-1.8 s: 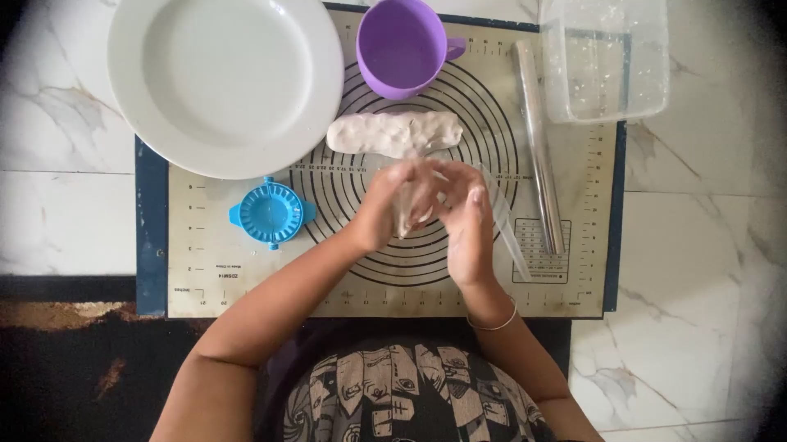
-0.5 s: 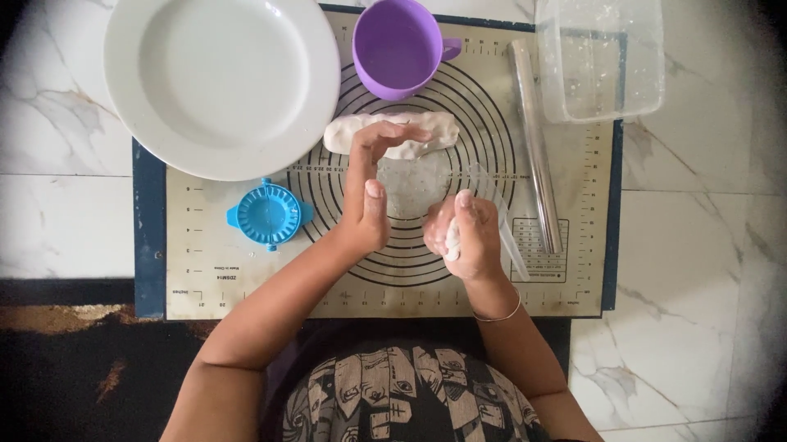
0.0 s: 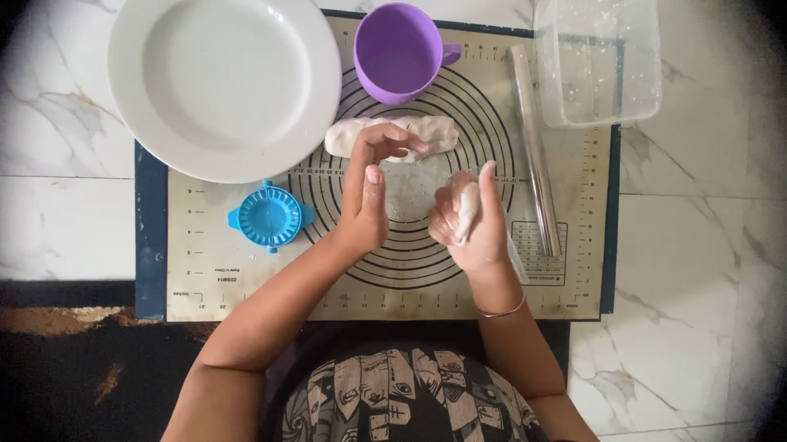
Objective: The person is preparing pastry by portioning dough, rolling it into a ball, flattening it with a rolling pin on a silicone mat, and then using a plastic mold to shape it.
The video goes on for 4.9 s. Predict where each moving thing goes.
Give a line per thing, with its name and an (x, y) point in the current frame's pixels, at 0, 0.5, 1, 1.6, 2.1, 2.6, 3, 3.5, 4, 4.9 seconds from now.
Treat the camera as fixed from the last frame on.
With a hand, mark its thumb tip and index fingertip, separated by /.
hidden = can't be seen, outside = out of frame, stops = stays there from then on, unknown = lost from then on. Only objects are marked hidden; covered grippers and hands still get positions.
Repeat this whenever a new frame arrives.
small lump of white dough: (467, 211) (449, 191) (470, 198) (485, 218) (502, 225) (437, 187) (425, 186) (484, 194) (465, 214) (465, 207)
left hand: (367, 167)/(405, 135) (352, 154)/(396, 126) (364, 148)/(396, 125) (365, 148)/(394, 129) (365, 149)/(396, 130) (369, 144)/(400, 127) (370, 145)/(401, 128) (368, 144)/(398, 126) (371, 142)/(400, 131) (400, 165)/(468, 167)
right hand: (497, 165)/(464, 216) (480, 181)/(453, 160) (486, 198)/(476, 176) (519, 164)/(491, 206) (525, 183)/(505, 222) (444, 195)/(437, 180) (440, 194)/(428, 187) (517, 180)/(491, 173) (464, 190)/(451, 183) (469, 208)/(464, 168)

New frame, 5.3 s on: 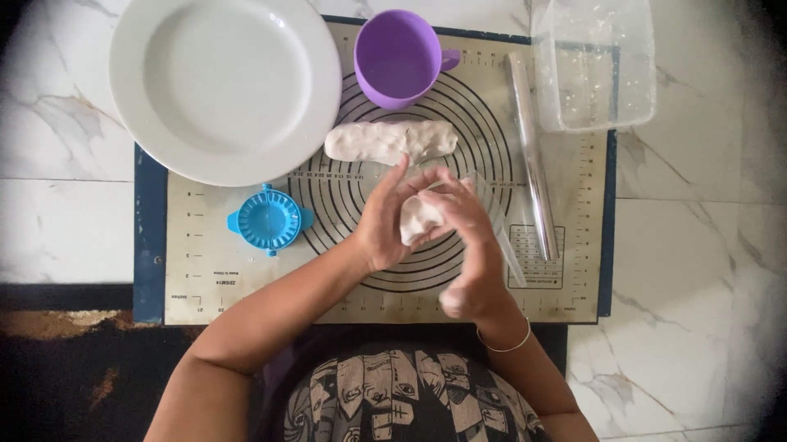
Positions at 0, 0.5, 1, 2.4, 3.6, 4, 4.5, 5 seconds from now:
small lump of white dough: (421, 217) (402, 223) (400, 219) (397, 194) (390, 176) (381, 184) (395, 193) (396, 199)
left hand: (397, 164)/(450, 175) (388, 156)/(407, 221) (398, 162)/(400, 214) (396, 147)/(410, 153) (336, 133)/(401, 118) (326, 134)/(368, 177) (350, 129)/(424, 134) (351, 137)/(419, 132)
right hand: (451, 307)/(435, 195) (537, 289)/(485, 211) (494, 263)/(443, 214) (504, 198)/(487, 174) (461, 181)/(462, 182) (476, 172)/(477, 170) (420, 197)/(411, 200) (424, 214)/(407, 204)

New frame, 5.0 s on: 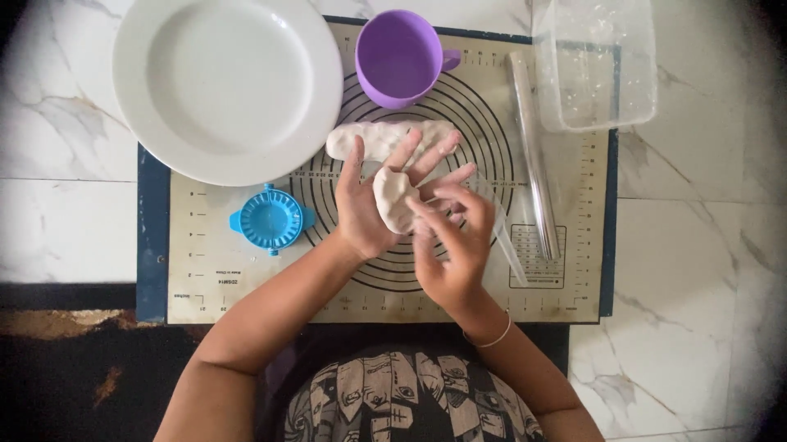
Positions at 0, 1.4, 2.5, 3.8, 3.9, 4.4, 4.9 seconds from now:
small lump of white dough: (395, 200) (408, 197) (426, 226) (476, 221) (481, 211) (472, 210) (481, 188)
left hand: (349, 138)/(417, 132) (379, 172)/(421, 115) (393, 256)/(437, 143) (408, 180)/(433, 143) (411, 179)/(441, 149) (404, 169)/(449, 151) (401, 162)/(451, 154)
right hand: (423, 215)/(405, 205) (468, 183)/(432, 161) (443, 196)/(405, 179) (511, 156)/(488, 210) (517, 146)/(497, 202) (509, 144)/(486, 199) (534, 140)/(479, 180)

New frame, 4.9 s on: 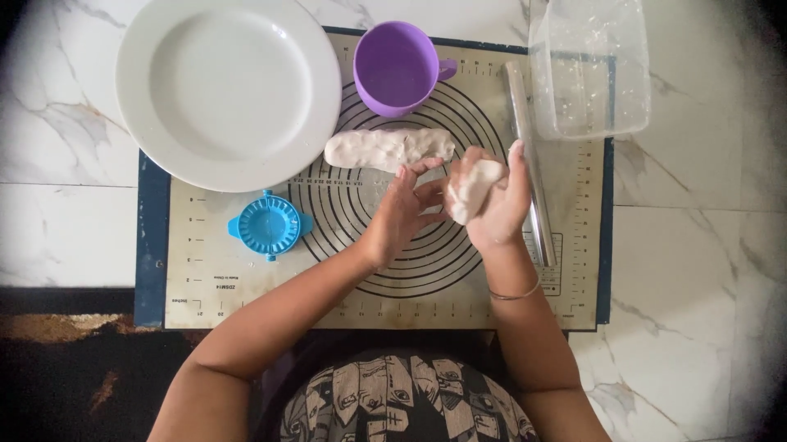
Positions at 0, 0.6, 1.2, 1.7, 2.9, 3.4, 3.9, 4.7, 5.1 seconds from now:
small lump of white dough: (473, 189) (413, 203) (411, 209) (425, 217) (458, 212) (400, 208) (398, 222) (436, 230) (433, 208)
left hand: (395, 164)/(445, 157) (373, 147)/(444, 157) (367, 154)/(444, 156) (335, 150)/(438, 133) (321, 147)/(417, 119) (372, 148)/(416, 164) (390, 156)/(435, 155) (429, 291)/(470, 207) (313, 192)/(342, 120)
right hand: (524, 142)/(471, 181) (444, 241)/(410, 173) (416, 267)/(392, 230) (420, 248)/(403, 217) (521, 258)/(541, 201) (506, 273)/(476, 212) (503, 249)/(468, 204) (429, 194)/(393, 176) (430, 187)/(404, 178)

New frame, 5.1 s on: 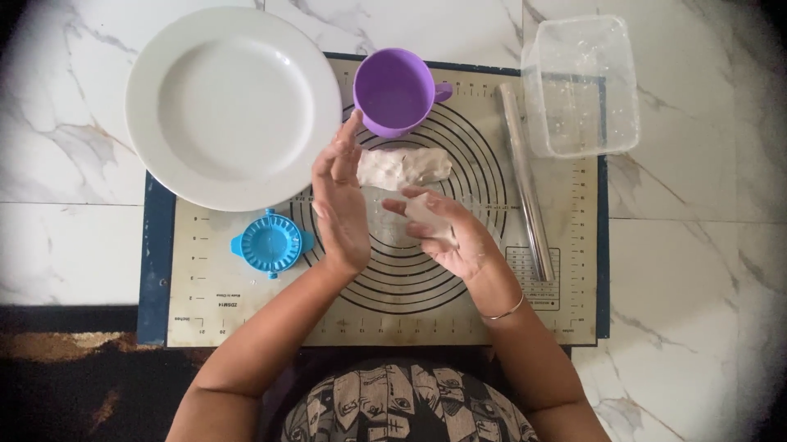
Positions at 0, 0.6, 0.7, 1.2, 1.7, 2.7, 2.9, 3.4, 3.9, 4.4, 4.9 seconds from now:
small lump of white dough: (432, 220) (486, 214) (487, 215) (470, 196) (408, 241) (382, 225) (384, 217) (390, 273) (447, 220) (414, 208) (417, 231)
left hand: (316, 205)/(344, 137) (324, 194)/(359, 145) (326, 196)/(355, 142) (326, 194)/(345, 137) (323, 196)/(344, 136) (344, 174)/(354, 127) (350, 170)/(355, 126) (340, 167)/(348, 122) (342, 166)/(348, 125) (340, 159)/(352, 130) (333, 158)/(345, 132)
right hand: (428, 199)/(404, 191) (524, 166)/(489, 216) (522, 168)/(491, 217) (507, 169)/(476, 152) (435, 256)/(416, 253) (381, 219)/(395, 225) (378, 207)/(391, 209) (386, 260)/(385, 257) (469, 183)/(442, 212) (448, 193)/(412, 197) (434, 244)/(415, 203)

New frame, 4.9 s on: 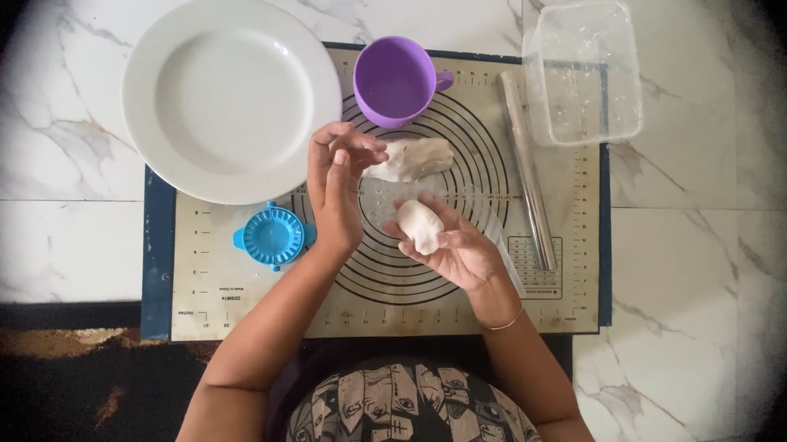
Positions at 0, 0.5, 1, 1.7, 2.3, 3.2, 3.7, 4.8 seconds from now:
small lump of white dough: (421, 226) (449, 232) (481, 222) (431, 205) (406, 211) (394, 225) (370, 210) (388, 190)
left hand: (335, 152)/(348, 125) (337, 152)/(349, 124) (386, 168)/(408, 155) (378, 171)/(438, 180) (373, 166)/(415, 162) (384, 173)/(396, 223) (348, 158)/(365, 201) (375, 164)/(390, 145)
right hand: (438, 239)/(418, 197) (466, 183)/(453, 211) (463, 186)/(470, 229) (428, 257)/(428, 166) (413, 218)/(426, 209) (458, 203)/(449, 185) (523, 183)/(459, 150) (516, 171)/(463, 152)

